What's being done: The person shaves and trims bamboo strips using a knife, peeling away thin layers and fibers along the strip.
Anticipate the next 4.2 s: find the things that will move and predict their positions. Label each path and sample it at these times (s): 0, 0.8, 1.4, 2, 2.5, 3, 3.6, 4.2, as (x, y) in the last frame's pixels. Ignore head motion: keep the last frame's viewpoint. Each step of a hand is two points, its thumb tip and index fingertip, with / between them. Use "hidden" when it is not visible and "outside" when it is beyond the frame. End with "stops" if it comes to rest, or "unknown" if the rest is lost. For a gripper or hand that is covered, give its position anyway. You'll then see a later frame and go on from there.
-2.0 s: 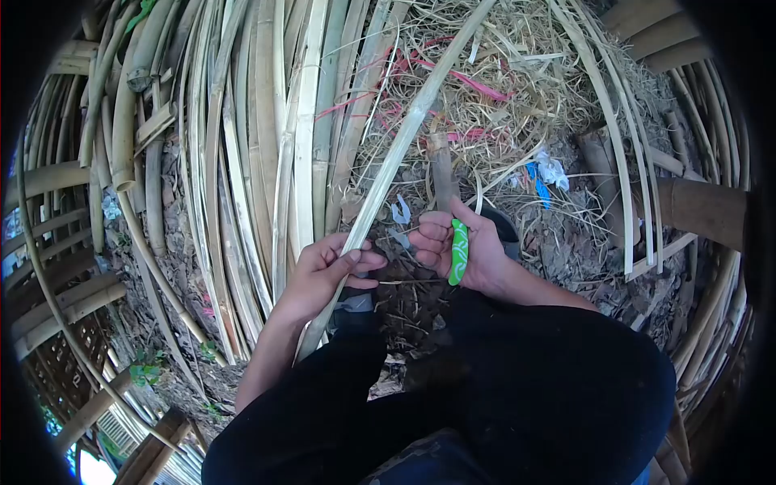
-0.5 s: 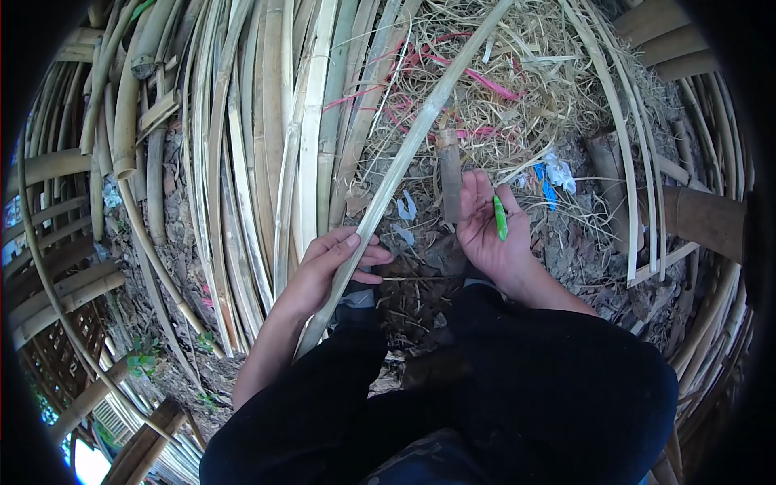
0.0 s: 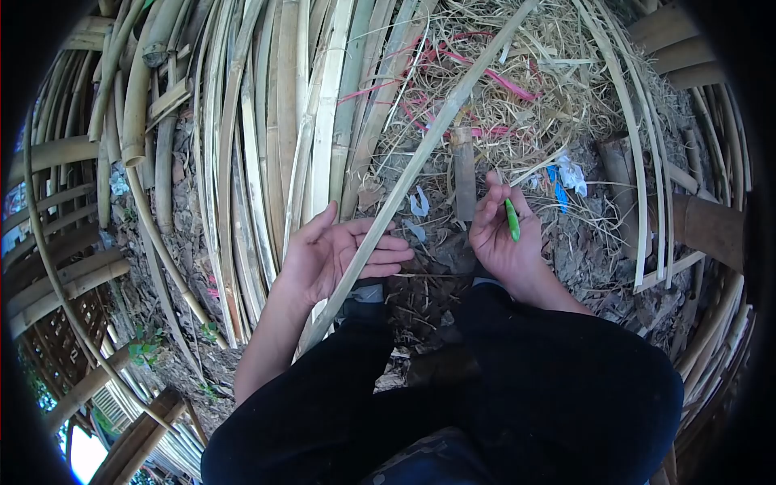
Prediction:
long pale bamboo strip: (413, 167) (420, 168) (426, 161) (429, 155) (430, 161) (427, 146) stops
green-handled knife: (510, 212) (414, 235) (435, 199) (472, 146) (456, 151) (577, 79) (404, 219) (418, 200)
left hand: (332, 197)/(394, 225) (373, 234)/(387, 238) (377, 238)/(393, 245) (374, 243)/(389, 249) (371, 250)/(387, 259) (347, 280)/(358, 293) (375, 228)/(386, 240) (378, 236)/(383, 253)
right hand: (516, 185)/(492, 173) (412, 248)/(432, 240) (436, 208)/(455, 205) (473, 149)/(484, 167) (453, 167)/(477, 162) (577, 84)/(586, 103) (402, 232)/(427, 226) (416, 212)/(441, 212)

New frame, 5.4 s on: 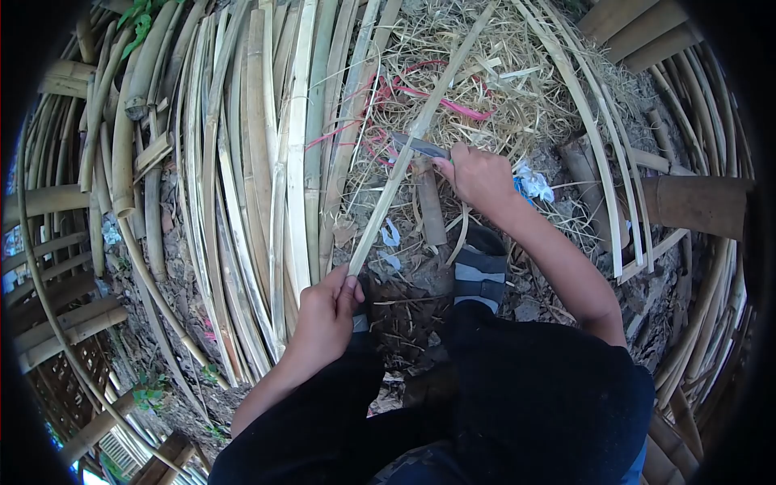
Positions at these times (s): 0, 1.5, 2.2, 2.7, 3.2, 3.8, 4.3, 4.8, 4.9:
long pale bamboo strip: (395, 177) (360, 168) (394, 175) (391, 176) (408, 180) (365, 159) (399, 154) (386, 171) (387, 173)
green-handled knife: (441, 154) (436, 174) (440, 154) (436, 160) (457, 161) (509, 128) (406, 184) (422, 156) (423, 156)
left hand: (352, 279)/(357, 298) (320, 284)/(336, 286) (333, 293)/(351, 306) (330, 292)/(348, 308) (338, 296)/(354, 314) (308, 299)/(327, 314) (335, 298)/(346, 303) (333, 298)/(328, 306) (334, 297)/(329, 305)
right hand: (437, 162)/(461, 162) (438, 179)/(462, 184) (435, 163)/(457, 159) (428, 172)/(456, 167) (449, 169)/(478, 163) (504, 136)/(524, 147) (398, 193)/(431, 188) (410, 164)/(439, 146) (412, 168)/(440, 147)

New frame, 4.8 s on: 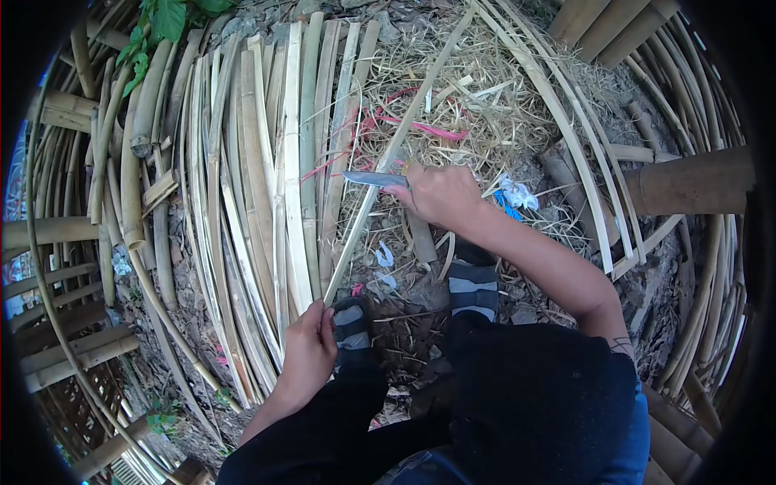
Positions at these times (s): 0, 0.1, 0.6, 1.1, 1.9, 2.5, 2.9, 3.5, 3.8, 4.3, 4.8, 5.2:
long pale bamboo strip: (370, 198) (371, 199) (385, 204) (388, 211) (376, 205) (383, 211) (385, 212) (364, 216) (374, 204) (381, 218) (379, 220) (371, 218)
green-handled knife: (401, 181) (403, 181) (419, 184) (427, 189) (411, 195) (407, 202) (412, 195) (510, 114) (390, 221) (412, 197) (419, 186) (421, 190)
left hand: (331, 313)/(326, 321) (331, 313)/(327, 320) (336, 316)/(334, 319) (331, 320)/(330, 324) (331, 311)/(336, 324) (340, 306)/(350, 318) (344, 308)/(346, 314) (325, 319)/(330, 331) (325, 309)/(342, 329) (335, 322)/(344, 345) (333, 324)/(339, 345) (329, 327)/(336, 350)
right hand: (390, 189)/(417, 170) (393, 192)/(418, 171) (406, 197)/(441, 188) (416, 197)/(450, 188) (416, 197)/(434, 229) (399, 206)/(422, 200) (402, 204)/(427, 198) (511, 117)/(509, 138) (385, 224)/(406, 220) (403, 207)/(432, 191) (413, 198)/(440, 177) (409, 201)/(439, 187)

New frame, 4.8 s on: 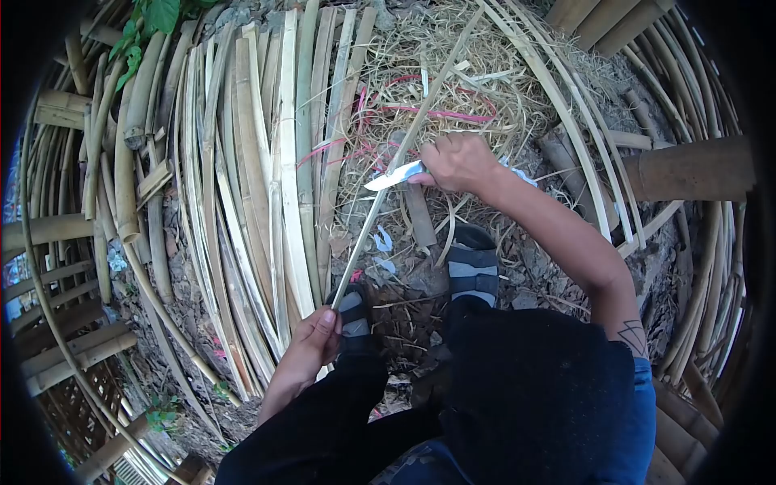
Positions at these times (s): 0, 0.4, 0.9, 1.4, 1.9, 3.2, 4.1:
long pale bamboo strip: (378, 201) (370, 199) (372, 207) (373, 204) (373, 202) (368, 178) (374, 160)
green-handled knife: (418, 167) (421, 171) (400, 193) (402, 184) (396, 183) (403, 159) (456, 101)
right hand: (413, 179)/(439, 158) (408, 182)/(438, 168) (398, 198)/(417, 180) (397, 192)/(418, 183) (390, 194)/(414, 184) (404, 168)/(418, 163) (449, 108)/(474, 107)

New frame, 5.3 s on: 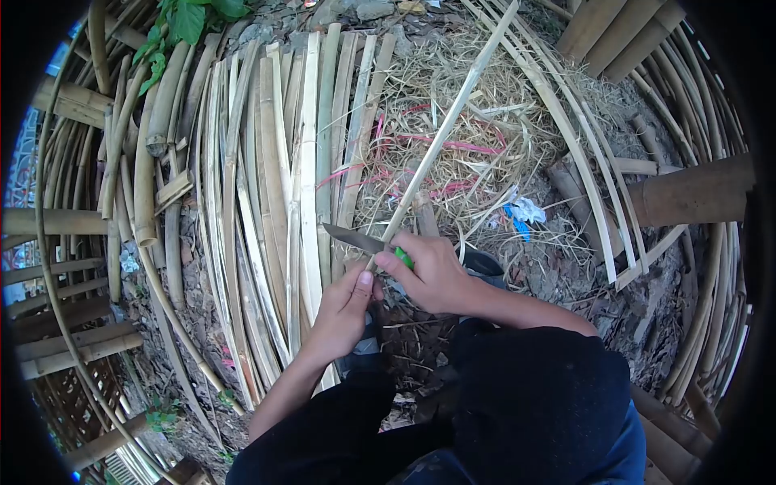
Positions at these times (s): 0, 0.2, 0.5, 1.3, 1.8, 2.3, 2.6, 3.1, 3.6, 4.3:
long pale bamboo strip: (410, 194) (409, 198) (411, 204) (413, 204) (403, 202) (404, 206) (413, 211) (396, 207) (413, 215) (422, 213)
green-handled knife: (383, 247) (390, 252) (394, 268) (429, 232) (403, 265) (428, 226) (481, 164) (454, 210) (417, 252) (491, 153)
left hand: (368, 271)/(383, 269) (373, 273)/(379, 260) (377, 286)/(385, 283) (369, 293)/(372, 278) (357, 296)/(368, 289) (357, 300)/(370, 297) (356, 309)/(371, 308) (348, 303)/(364, 303) (346, 307)/(375, 325) (350, 313)/(375, 336)
right hand: (381, 256)/(392, 253) (379, 262)/(402, 265) (378, 277)/(410, 269) (413, 240)/(445, 231) (403, 265)/(420, 266) (417, 233)/(441, 225) (472, 167)/(491, 168) (449, 219)/(466, 226) (404, 262)/(430, 252) (483, 157)/(500, 161)

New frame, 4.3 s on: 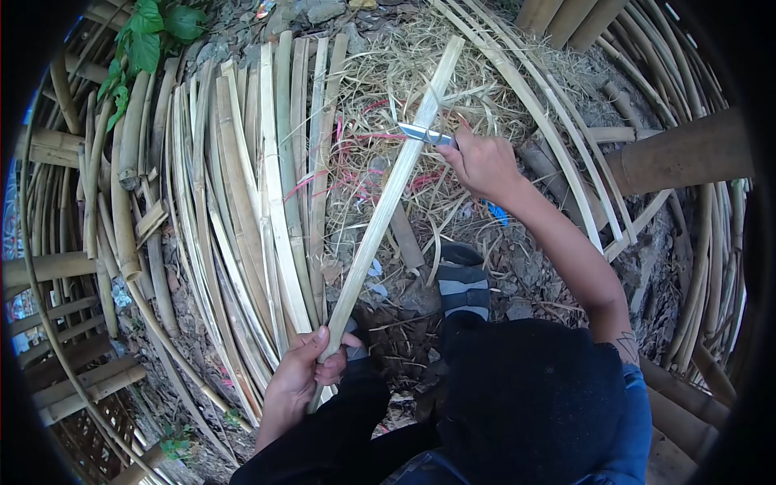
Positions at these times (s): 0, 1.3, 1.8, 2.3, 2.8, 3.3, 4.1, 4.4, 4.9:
long pale bamboo strip: (383, 215) (390, 214) (378, 223) (400, 214) (386, 222) (387, 210) (373, 206) (381, 209) (395, 211)
green-handled knife: (450, 142) (391, 268) (427, 196) (408, 245) (422, 215) (398, 232) (435, 168) (445, 161) (428, 190)
left hand: (323, 326)/(353, 344) (329, 322)/(355, 339) (327, 324)/(352, 339) (334, 326)/(360, 343) (334, 321)/(361, 332) (327, 321)/(338, 323) (317, 321)/(319, 312) (321, 327)/(324, 320) (327, 325)/(331, 322)
right hand: (440, 148)/(461, 149) (388, 273)/(412, 266) (415, 205)/(438, 204) (402, 250)/(424, 242) (413, 223)/(432, 210) (394, 234)/(422, 230) (425, 176)/(446, 187) (434, 162)/(458, 171) (416, 196)/(444, 202)

